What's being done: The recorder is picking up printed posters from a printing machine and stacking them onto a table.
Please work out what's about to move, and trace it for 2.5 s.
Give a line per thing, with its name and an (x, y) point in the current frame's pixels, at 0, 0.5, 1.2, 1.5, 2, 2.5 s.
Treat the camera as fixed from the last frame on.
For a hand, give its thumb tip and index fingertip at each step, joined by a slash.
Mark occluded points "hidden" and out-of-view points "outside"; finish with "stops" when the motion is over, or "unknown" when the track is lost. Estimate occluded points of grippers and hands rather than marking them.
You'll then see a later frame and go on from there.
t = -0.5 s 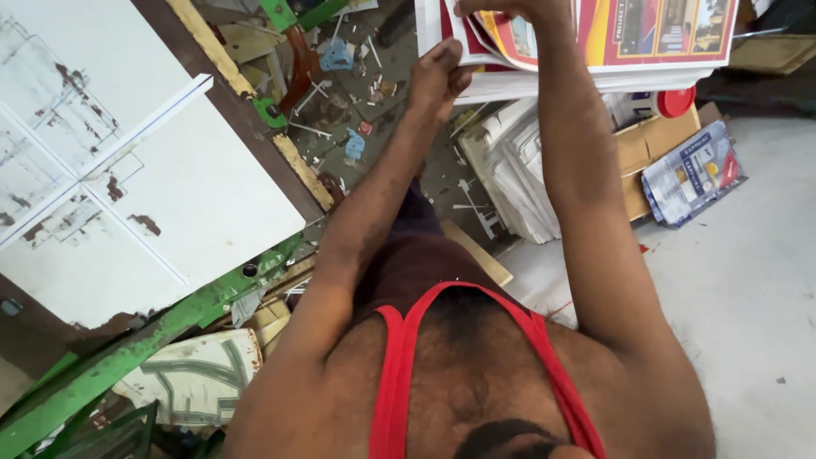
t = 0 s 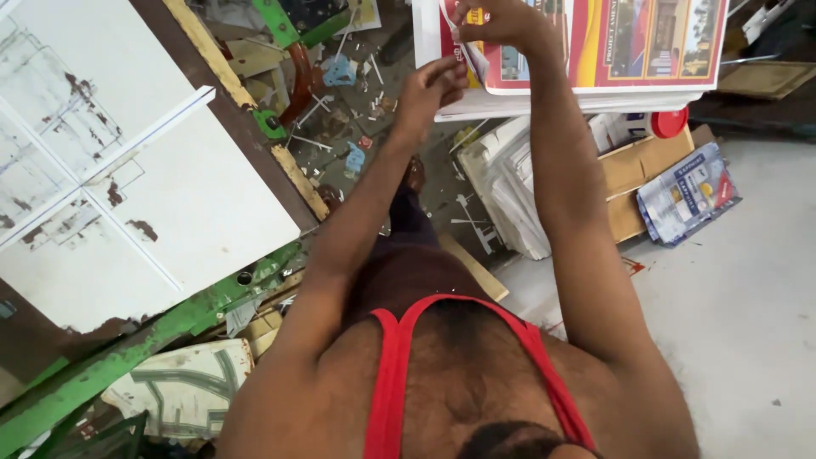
red and yellow printed poster: (597, 45) (595, 44) (430, 55) (261, 115) (113, 174) (149, 132)
left hand: (452, 70)/(457, 58) (495, 24)/(496, 14) (190, 145)/(171, 91) (65, 282)/(16, 250) (56, 312)/(14, 316) (51, 285)/(25, 312)
right hand: (459, 37)/(459, 25) (509, 10)/outside (566, 149)/(572, 138) (472, 125)/(477, 107) (252, 129)/(235, 85) (327, 39)/(330, 4)

